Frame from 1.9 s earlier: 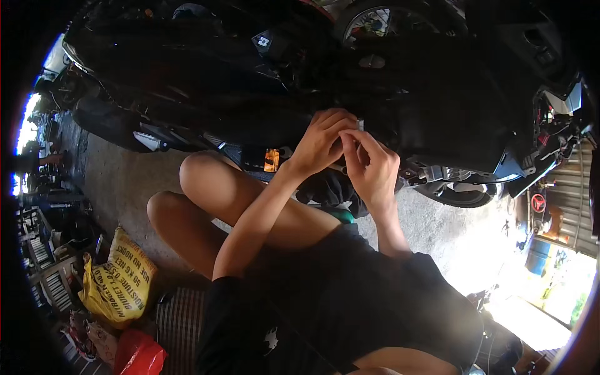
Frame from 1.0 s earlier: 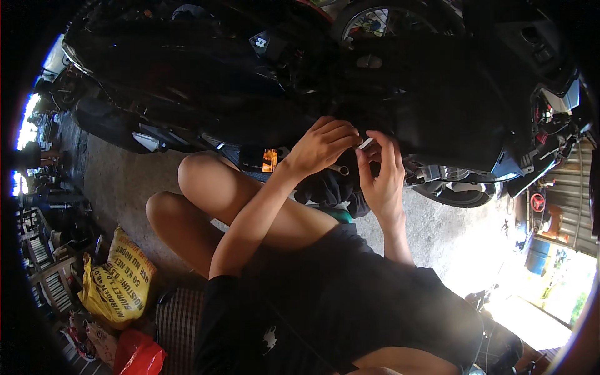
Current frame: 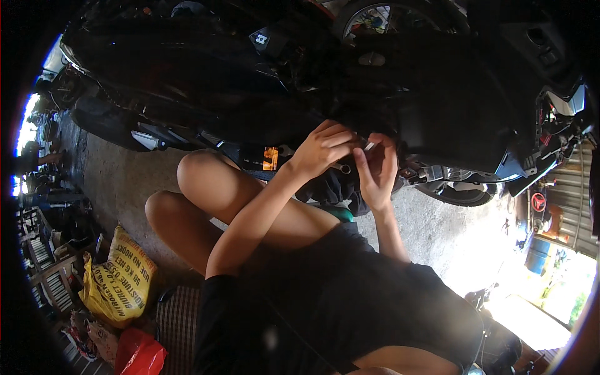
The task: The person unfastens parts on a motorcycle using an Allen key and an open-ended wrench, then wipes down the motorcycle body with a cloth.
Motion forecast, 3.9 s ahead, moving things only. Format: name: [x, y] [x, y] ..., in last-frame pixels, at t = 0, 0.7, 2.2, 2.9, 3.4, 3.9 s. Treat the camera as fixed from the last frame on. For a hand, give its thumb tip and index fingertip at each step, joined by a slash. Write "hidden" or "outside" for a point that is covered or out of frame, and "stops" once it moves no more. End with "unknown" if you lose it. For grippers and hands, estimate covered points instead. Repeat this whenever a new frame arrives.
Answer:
L-shaped metal Allen key: [367, 147] [367, 128] [355, 155] [358, 149] [347, 152] [335, 148]
left hand: [349, 150]/[358, 143] [348, 135]/[355, 123] [353, 148]/[359, 138] [351, 148]/[357, 138] [344, 137]/[351, 129] [342, 139]/[351, 124]
right hand: [359, 150]/[369, 136] [361, 131]/[365, 121] [351, 163]/[359, 151] [363, 145]/[372, 138] [361, 158]/[360, 134] [340, 155]/[342, 140]

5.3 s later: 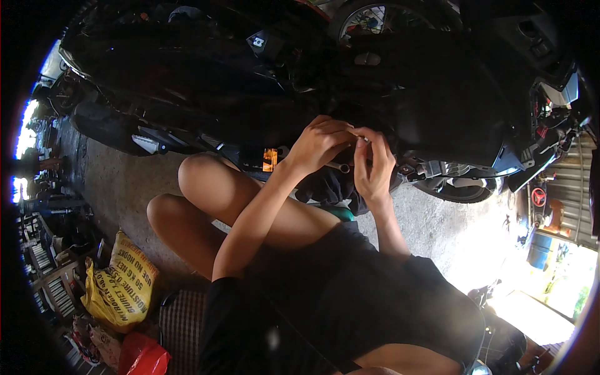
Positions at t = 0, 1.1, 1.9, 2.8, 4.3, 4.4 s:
right hand: [358, 141]/[360, 130] [353, 159]/[362, 140] [360, 149]/[370, 137] [360, 149]/[363, 136] [344, 149]/[358, 141] [347, 146]/[360, 139]

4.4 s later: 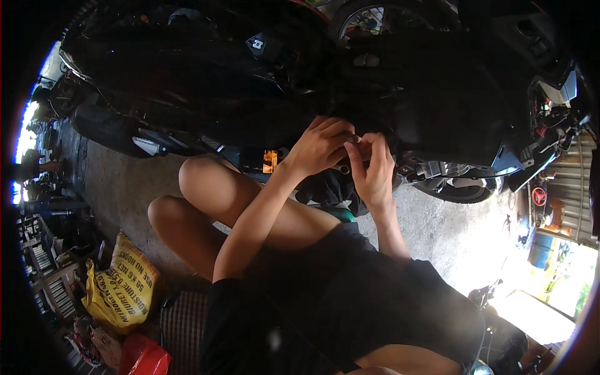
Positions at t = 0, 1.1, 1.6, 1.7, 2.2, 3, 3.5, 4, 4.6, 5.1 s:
L-shaped metal Allen key: [356, 140] [344, 144] [339, 144] [337, 143] [359, 137] [349, 140] [336, 147] [355, 135] [357, 135] [360, 144]
left hand: [346, 151]/[352, 142] [339, 139]/[347, 130] [343, 141]/[349, 131] [341, 140]/[347, 130] [346, 140]/[354, 132] [337, 130]/[350, 121] [339, 142]/[353, 128] [344, 145]/[350, 137] [342, 135]/[347, 129] [349, 147]/[353, 136]
right hand: [347, 148]/[360, 141] [333, 153]/[348, 132] [335, 147]/[349, 140] [332, 146]/[348, 140] [365, 130]/[368, 126] [347, 155]/[357, 153] [337, 155]/[344, 136] [358, 138]/[358, 134] [352, 139]/[352, 130] [356, 150]/[358, 134]

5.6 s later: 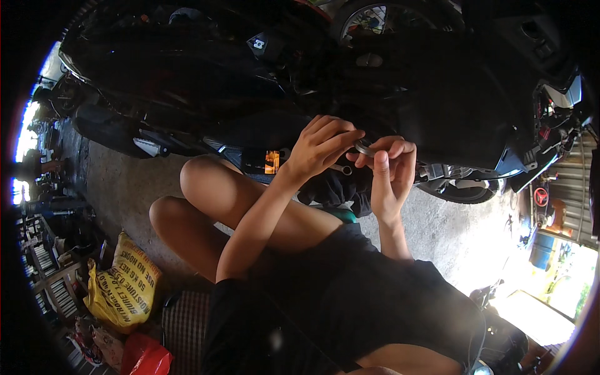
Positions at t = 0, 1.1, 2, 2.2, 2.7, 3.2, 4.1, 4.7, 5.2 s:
L-shaped metal Allen key: [364, 149] [380, 163] [365, 167] [363, 166] [350, 148] [347, 154] [347, 144] [342, 148] [345, 150]
left hand: [352, 146]/[363, 132] [359, 158]/[364, 140] [345, 140]/[334, 123] [345, 136]/[332, 123] [333, 127]/[334, 117] [333, 125]/[336, 123] [340, 134]/[342, 122] [339, 134]/[345, 125] [335, 137]/[345, 125]
right hand: [379, 153]/[388, 150] [415, 170]/[416, 173] [403, 181]/[409, 187] [397, 181]/[406, 187] [379, 161]/[384, 165] [345, 170]/[361, 158] [345, 168]/[339, 162] [342, 170]/[341, 151] [350, 164]/[353, 147]

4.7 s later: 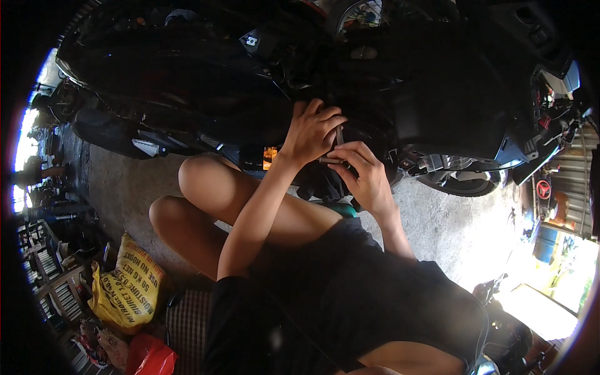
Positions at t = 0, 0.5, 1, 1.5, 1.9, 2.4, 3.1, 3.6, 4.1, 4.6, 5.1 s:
L-shaped metal Allen key: [338, 142] [341, 144] [333, 148] [334, 148] [330, 131] [337, 135] [342, 140] [341, 132] [339, 131] [331, 134] [337, 128]
right hand: [339, 164]/[337, 145] [347, 158]/[349, 140] [386, 343]/outside outside [330, 193]/[332, 171] [338, 156]/[342, 146] [351, 155]/[353, 134] [368, 158]/[361, 151] [362, 155]/[359, 150] [345, 152]/[344, 150] [351, 146]/[340, 137]

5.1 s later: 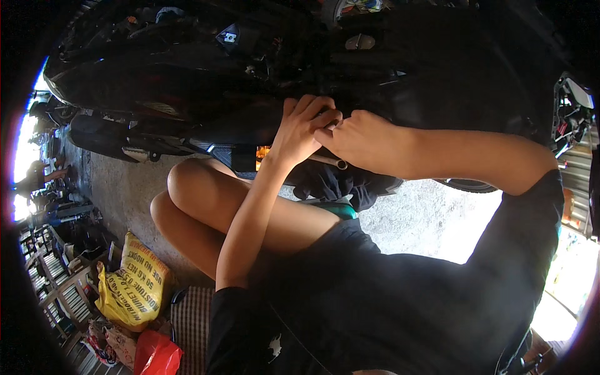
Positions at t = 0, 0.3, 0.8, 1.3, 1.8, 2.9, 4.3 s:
L-shaped metal Allen key: [333, 126] [338, 120] [322, 116] [331, 124] [333, 126] [330, 125] [344, 131]
right hand: [347, 147]/[335, 137] [352, 150]/[348, 143] [339, 146]/[338, 144] [345, 142]/[344, 141] [349, 153]/[346, 148] [351, 153]/[349, 145] [368, 159]/[365, 157]

